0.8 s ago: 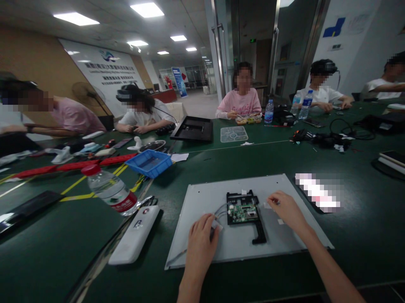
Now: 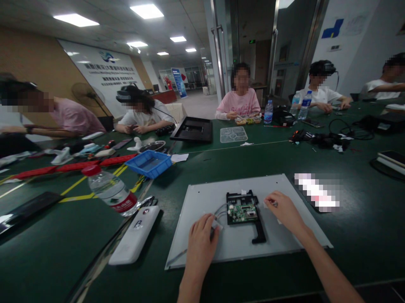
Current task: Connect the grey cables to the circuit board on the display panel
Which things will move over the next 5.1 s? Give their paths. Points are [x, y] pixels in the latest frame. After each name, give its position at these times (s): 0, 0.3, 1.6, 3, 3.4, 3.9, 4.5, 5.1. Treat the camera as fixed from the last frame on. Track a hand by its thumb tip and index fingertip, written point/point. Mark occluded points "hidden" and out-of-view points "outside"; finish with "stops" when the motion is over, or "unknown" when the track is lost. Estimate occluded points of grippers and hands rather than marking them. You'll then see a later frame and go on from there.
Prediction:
small white tape piece: [266, 204] [245, 213] [259, 204] hidden [270, 206] [270, 206] [270, 206] hidden
small white tape piece: [244, 192] [244, 192] [244, 192] [244, 192] [259, 187] [260, 187] [260, 186] [244, 192]
left hand: [216, 227]/[217, 216] [242, 246]/[240, 209] [229, 219]/[232, 206] [237, 203]/[238, 189] [235, 205]/[237, 189] [234, 206]/[238, 191] stops
right hand: [267, 200]/[265, 204] [254, 231]/[239, 211] [267, 211]/[257, 202] [247, 193]/[244, 194] [262, 188]/[259, 189] [262, 188]/[258, 187] [262, 188]/[259, 187] [249, 194]/[245, 195]

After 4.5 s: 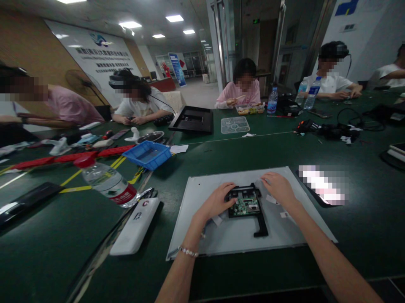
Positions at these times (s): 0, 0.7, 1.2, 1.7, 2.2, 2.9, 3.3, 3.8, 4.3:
small white tape piece: [262, 179] [245, 185] stops
left hand: [235, 200]/[239, 186] [235, 200]/[239, 186] [235, 200]/[239, 186] [236, 200]/[239, 186] [235, 200]/[239, 187] [235, 200]/[239, 187] [235, 200]/[238, 184] [250, 213]/[255, 196] [252, 221]/[261, 206]
right hand: [264, 180]/[260, 180] [250, 187]/[246, 188] [249, 188]/[245, 188] [247, 186]/[245, 188] [247, 187]/[245, 188] [247, 186]/[245, 188] [247, 187]/[244, 188] [263, 193]/[260, 187] [269, 205]/[264, 202]

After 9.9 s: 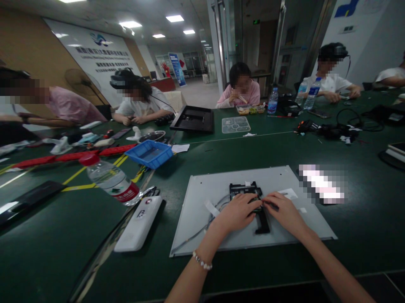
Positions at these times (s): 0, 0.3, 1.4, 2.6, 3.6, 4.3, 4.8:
small white tape piece: [261, 201] [262, 201] [265, 201] [265, 200] [264, 201] [265, 202] [276, 196]
long white tape strip: [212, 208] [212, 208] [212, 208] [218, 211] stops
left hand: [254, 214]/[264, 204] [255, 214]/[264, 203] [224, 233]/[223, 216] [219, 216]/[221, 207] [220, 217]/[217, 204] [220, 216]/[216, 201] [220, 215]/[215, 200]
right hand: [267, 204]/[261, 203] [268, 204]/[262, 203] [272, 200]/[266, 197] [272, 201]/[266, 199] [269, 205]/[264, 199] [270, 204]/[265, 201] [278, 198]/[275, 189]

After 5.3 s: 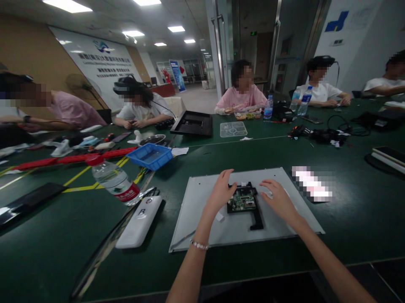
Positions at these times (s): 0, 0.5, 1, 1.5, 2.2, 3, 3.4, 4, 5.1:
small white tape piece: [244, 184] [240, 184] [258, 180] [258, 182] [258, 178] [240, 183] stops
left hand: [235, 183]/[235, 171] [233, 196]/[236, 181] [233, 196]/[236, 182] [237, 202]/[234, 178] [237, 215]/[234, 180] stops
right hand: [263, 192]/[259, 185] [244, 185]/[241, 187] [259, 181]/[255, 181] [262, 185]/[258, 181] [260, 180]/[257, 179] [245, 186]/[242, 187] stops

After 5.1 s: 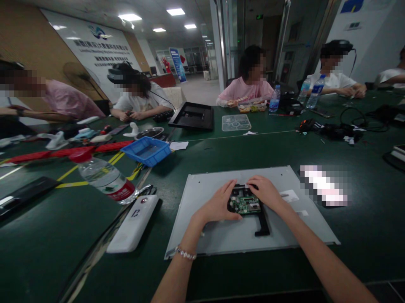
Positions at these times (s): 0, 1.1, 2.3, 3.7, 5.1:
small white tape piece: hidden [276, 199] [264, 203] [265, 204] [264, 206]
left hand: [241, 221]/[237, 181] [246, 221]/[245, 183] [258, 220]/[265, 200] [256, 218]/[264, 206] [209, 207]/[212, 199]
right hand: [249, 186]/[246, 186] [276, 197]/[273, 195] [268, 201]/[267, 199] [267, 203]/[265, 200] [273, 200]/[270, 198]

